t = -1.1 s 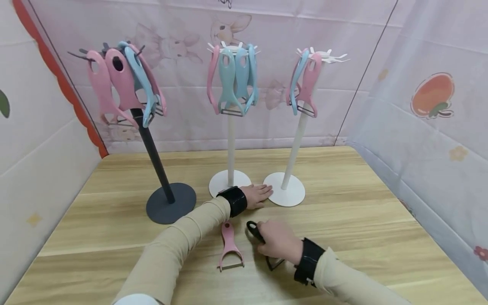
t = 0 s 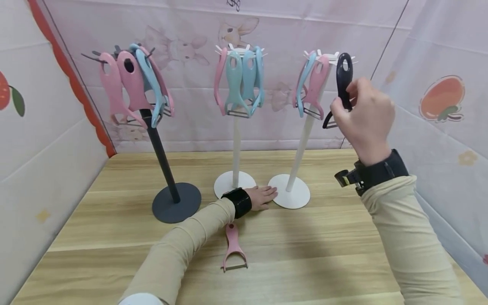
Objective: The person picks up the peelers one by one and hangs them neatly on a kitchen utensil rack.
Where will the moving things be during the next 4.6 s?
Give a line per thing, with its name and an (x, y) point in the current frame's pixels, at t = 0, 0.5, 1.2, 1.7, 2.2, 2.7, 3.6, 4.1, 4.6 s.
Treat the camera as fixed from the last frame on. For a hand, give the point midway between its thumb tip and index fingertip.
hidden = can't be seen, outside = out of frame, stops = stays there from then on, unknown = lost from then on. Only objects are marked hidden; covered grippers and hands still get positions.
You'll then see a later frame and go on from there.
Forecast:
black peeler: (342, 91) (334, 94) (329, 91) stops
pink peeler: (233, 247) (233, 247) (233, 247) (233, 247) (231, 242) (250, 242) (295, 182) (352, 104) hidden
right hand: (342, 96) (334, 97) (281, 169) (246, 224) (225, 252) (247, 254) (295, 196) (343, 117) unknown

